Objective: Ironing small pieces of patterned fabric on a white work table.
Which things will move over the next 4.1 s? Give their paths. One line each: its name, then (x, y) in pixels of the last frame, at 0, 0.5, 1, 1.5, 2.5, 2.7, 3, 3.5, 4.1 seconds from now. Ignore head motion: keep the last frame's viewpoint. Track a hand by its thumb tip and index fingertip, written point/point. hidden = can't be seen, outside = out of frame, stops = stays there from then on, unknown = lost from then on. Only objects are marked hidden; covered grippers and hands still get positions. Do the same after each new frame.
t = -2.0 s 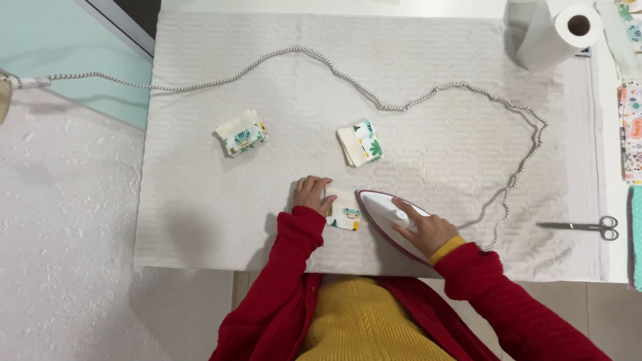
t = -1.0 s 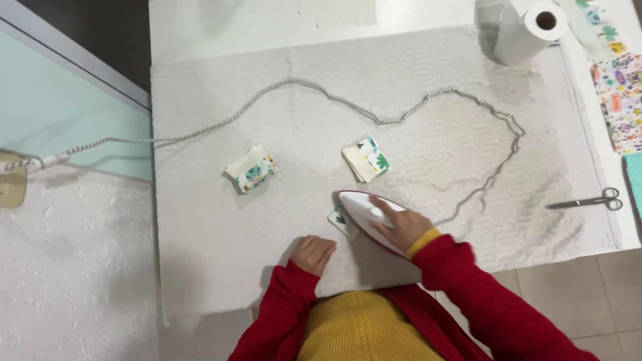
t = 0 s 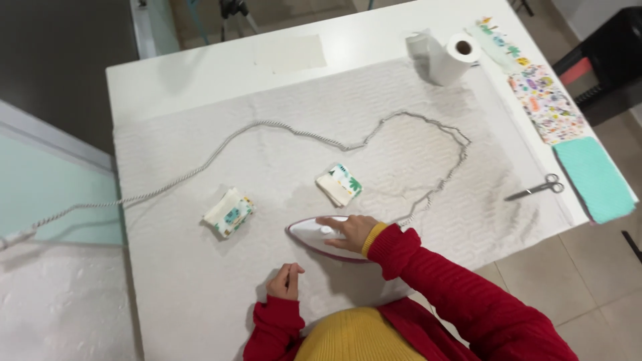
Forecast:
white and magenta iron: (327, 237) (327, 228) (339, 221) (338, 227) (336, 236) stops
right hand: (326, 243)/(320, 217) (326, 235)/(323, 212) (336, 225)/(340, 204) (335, 231)/(335, 206) (335, 244)/(330, 219) stops

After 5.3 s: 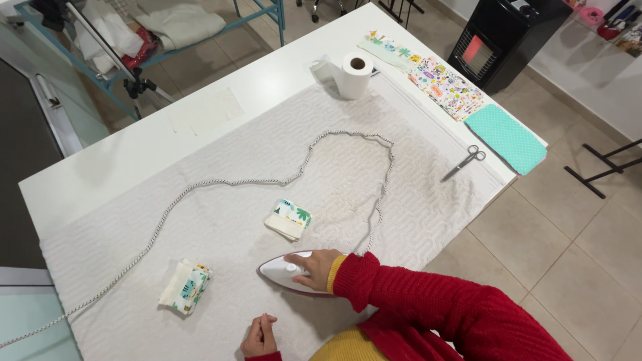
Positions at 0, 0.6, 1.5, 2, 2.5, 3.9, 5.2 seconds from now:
white and magenta iron: (295, 272) (308, 271) (302, 286) (303, 280) (302, 290) (348, 267) (356, 260)
cream animal-print fabric piece: (252, 283) (252, 283) (252, 283) (252, 283) (252, 283) (252, 283) (283, 265)
left hand: (264, 316)/(272, 321) (268, 322)/(274, 323) (269, 322)/(276, 325) (270, 324)/(277, 327) (266, 322)/(274, 326) (317, 302)/(313, 289) (291, 270)/(274, 263)
right hand: (293, 283)/(286, 259) (306, 276)/(301, 251) (298, 292)/(291, 264) (301, 288)/(295, 259) (297, 299)/(288, 269) (343, 267)/(339, 240) (355, 266)/(346, 241)

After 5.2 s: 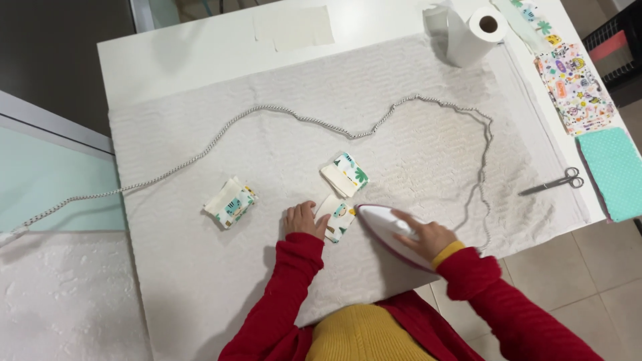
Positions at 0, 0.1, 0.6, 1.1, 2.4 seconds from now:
white and magenta iron: (397, 234) (411, 229) (402, 217) (402, 217) (426, 228)
cream animal-print fabric piece: (335, 218) (336, 220) (335, 220) (334, 181) (339, 178)
cream fabric piece with teal tiger print: (230, 203) (230, 203) (230, 203) (230, 203) (341, 238)
left hand: (327, 219)/(313, 206) (330, 218)/(316, 210) (332, 216)/(314, 198) (325, 184)/(321, 180) (343, 246)/(343, 237)
right hand: (395, 239)/(393, 211) (411, 232)/(410, 203) (365, 204)/(354, 173) (341, 178)/(342, 172) (433, 236)/(443, 223)

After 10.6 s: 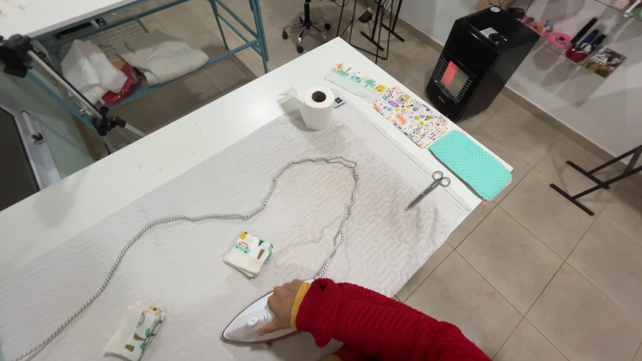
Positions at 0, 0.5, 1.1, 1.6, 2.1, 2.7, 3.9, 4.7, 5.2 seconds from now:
white and magenta iron: (261, 321) (266, 318) (274, 314) (287, 312) (315, 299) (334, 277) (256, 321) (251, 323) (249, 321)
cream fabric piece with teal tiger print: hidden hidden hidden hidden (281, 326) (274, 308) hidden hidden hidden
right hand: (263, 340)/(291, 313) (268, 339)/(293, 312) (279, 328)/(295, 302) (288, 322)/(304, 297) (314, 306)/(330, 282) (330, 281)/(347, 263) (257, 333)/(275, 307) (253, 339)/(275, 313) (253, 337)/(275, 312)

